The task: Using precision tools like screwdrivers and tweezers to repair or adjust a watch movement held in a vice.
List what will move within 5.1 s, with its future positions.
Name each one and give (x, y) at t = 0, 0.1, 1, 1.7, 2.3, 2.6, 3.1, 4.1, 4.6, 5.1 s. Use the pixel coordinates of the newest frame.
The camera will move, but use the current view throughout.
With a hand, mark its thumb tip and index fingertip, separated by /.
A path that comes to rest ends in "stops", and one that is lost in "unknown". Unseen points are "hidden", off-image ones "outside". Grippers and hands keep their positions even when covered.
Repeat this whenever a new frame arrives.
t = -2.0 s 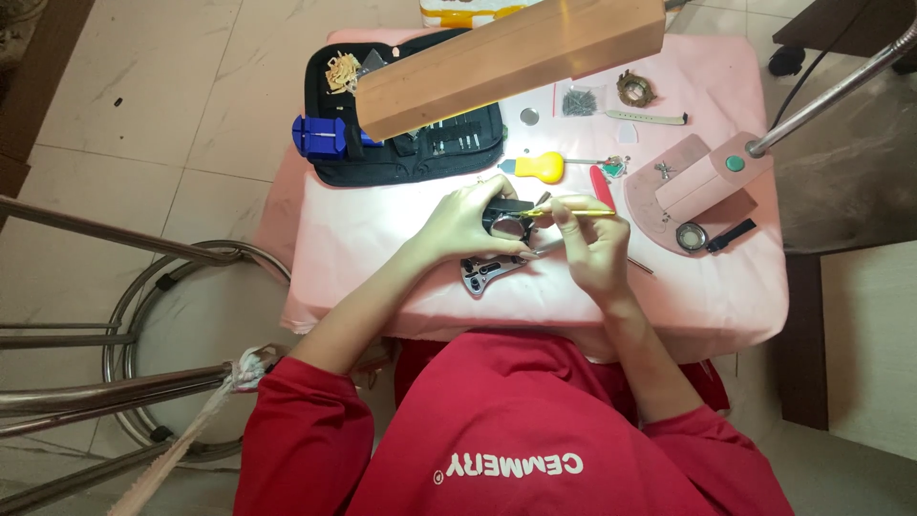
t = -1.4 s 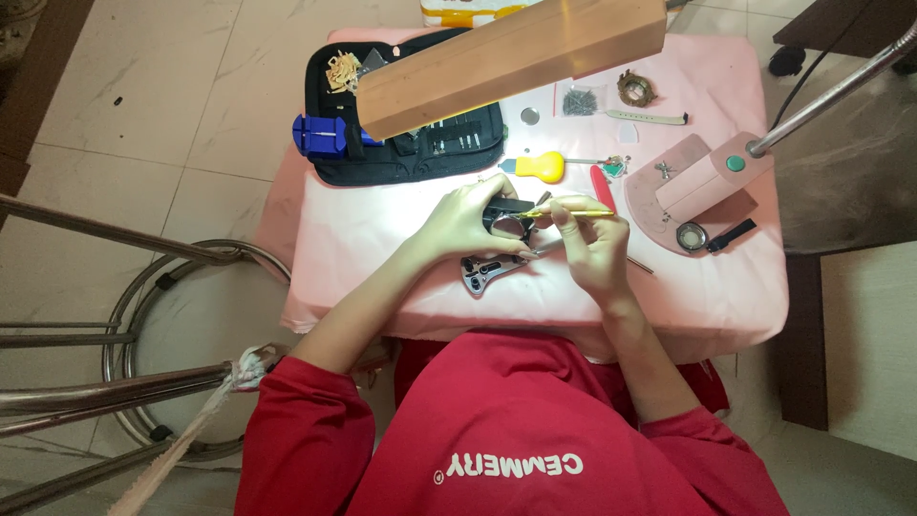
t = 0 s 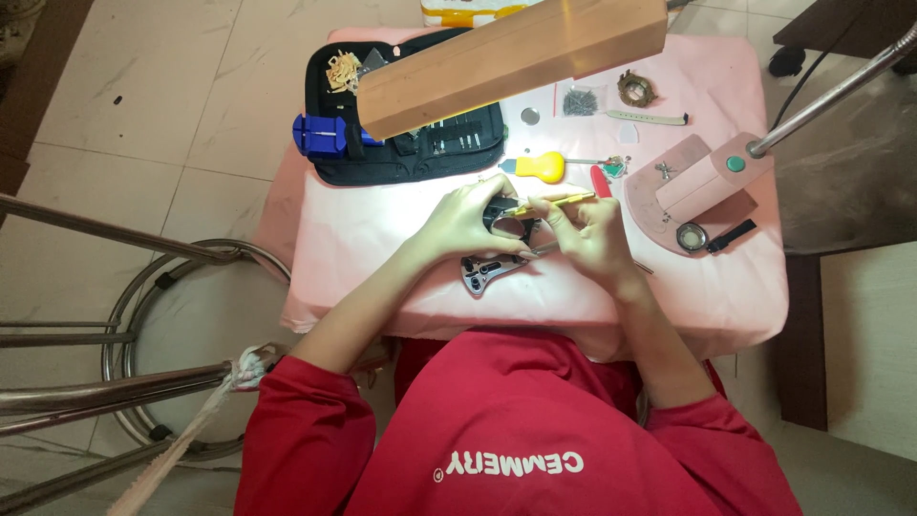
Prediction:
thin yellow precision screwdriver: (555, 202) (555, 202) (561, 200) (566, 208) (572, 216) (569, 219) (571, 223) stops
right hand: (539, 199)/(552, 234) (543, 200)/(562, 239) (545, 193)/(539, 209) (550, 201)/(542, 211) (556, 208)/(554, 216) (555, 208)/(551, 217) (561, 210)/(554, 220) stops

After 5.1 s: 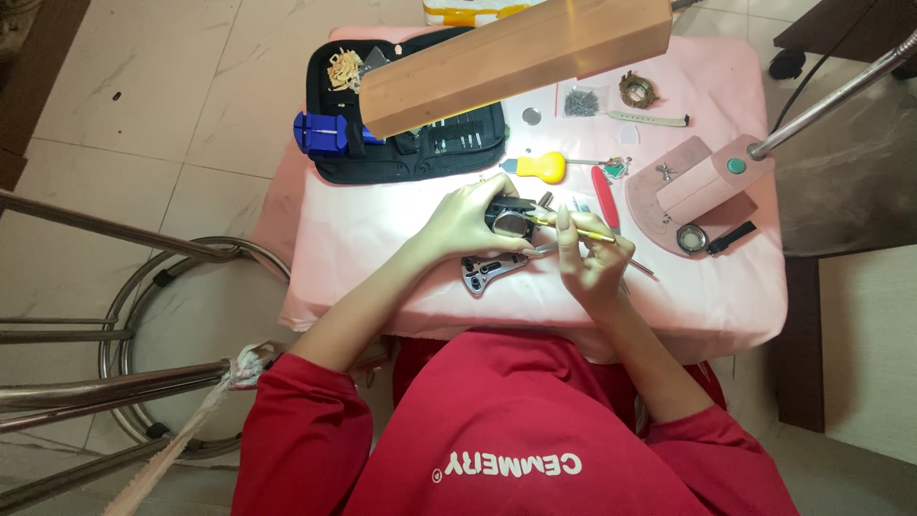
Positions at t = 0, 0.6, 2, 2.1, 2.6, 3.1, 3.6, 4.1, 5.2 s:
black watch vice with clamped watch: (510, 216) (510, 218) (522, 361) (524, 363) (526, 370) stops
thin yellow precision screwdriver: (573, 229) (569, 232) (629, 367) (632, 370) (639, 380) (644, 389) stops
left hand: (527, 253)/(514, 202) (526, 255)/(514, 203) (556, 411)/(512, 300) (556, 413)/(511, 304) (560, 421)/(511, 311) (559, 422)/(509, 310) (558, 424)/(510, 308) (562, 421)/(511, 308) (565, 420)/(514, 304)
right hand: (564, 213)/(557, 224) (562, 220)/(557, 228) (589, 350)/(567, 314) (591, 357)/(567, 316) (596, 366)/(568, 322) (597, 370)/(571, 328) (597, 368)/(572, 327) (595, 364)/(570, 326) (593, 362)/(564, 325)

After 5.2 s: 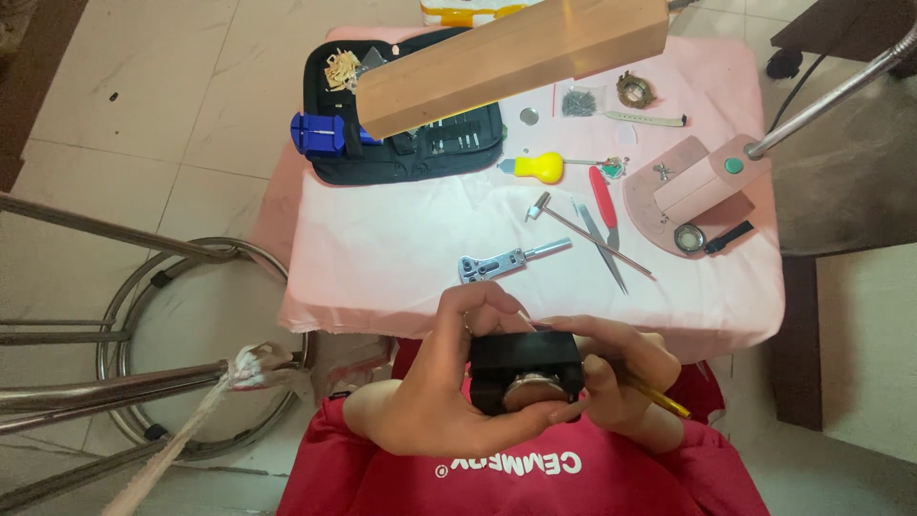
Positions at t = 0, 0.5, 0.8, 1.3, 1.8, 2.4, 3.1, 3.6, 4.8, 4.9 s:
black watch vice with clamped watch: (526, 370) (519, 326) (517, 308) (518, 315) (521, 323) (520, 317) (501, 211) stops
thin yellow precision screwdriver: (648, 391) (621, 346) (611, 328) (624, 340) (635, 352) (663, 344) (628, 237) (582, 241) stops
left hand: (564, 418)/(513, 302) (558, 363)/(498, 275) (554, 339)/(494, 258) (557, 346)/(500, 260) (561, 357)/(504, 267) (560, 353)/(499, 262) (529, 231)/(481, 172) (526, 234)/(479, 171) (525, 230)/(478, 179) (524, 231)/(478, 180)
right hand: (591, 360)/(563, 324) (579, 303)/(550, 284) (570, 284)/(545, 266) (575, 294)/(553, 273) (580, 306)/(560, 283) (592, 294)/(586, 265) (664, 226)/(588, 208) (544, 224)/(552, 225) (542, 230)/(543, 228) (546, 227)/(544, 227)

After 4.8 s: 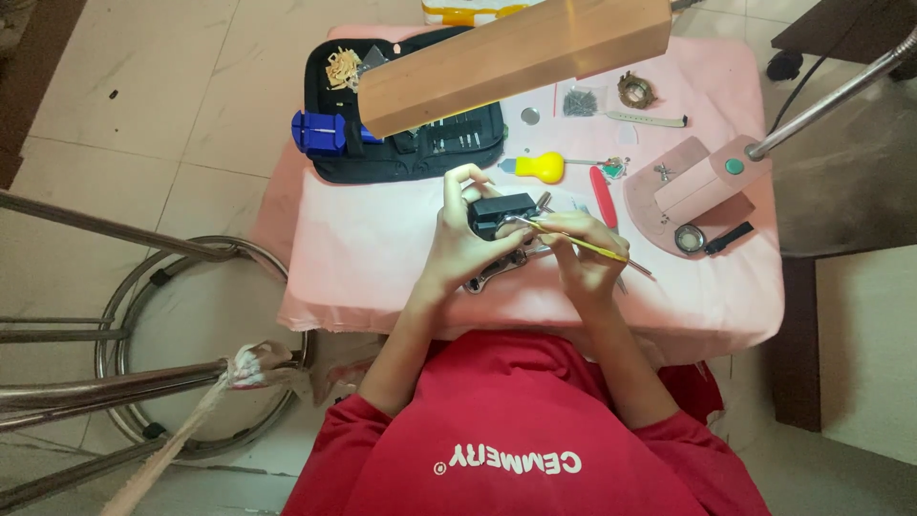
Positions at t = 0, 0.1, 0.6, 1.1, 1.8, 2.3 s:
left hand: (525, 231)/(479, 179) (525, 231)/(479, 179) (525, 234)/(477, 179) (525, 233)/(476, 178) (521, 239)/(498, 198) (520, 246)/(515, 206)

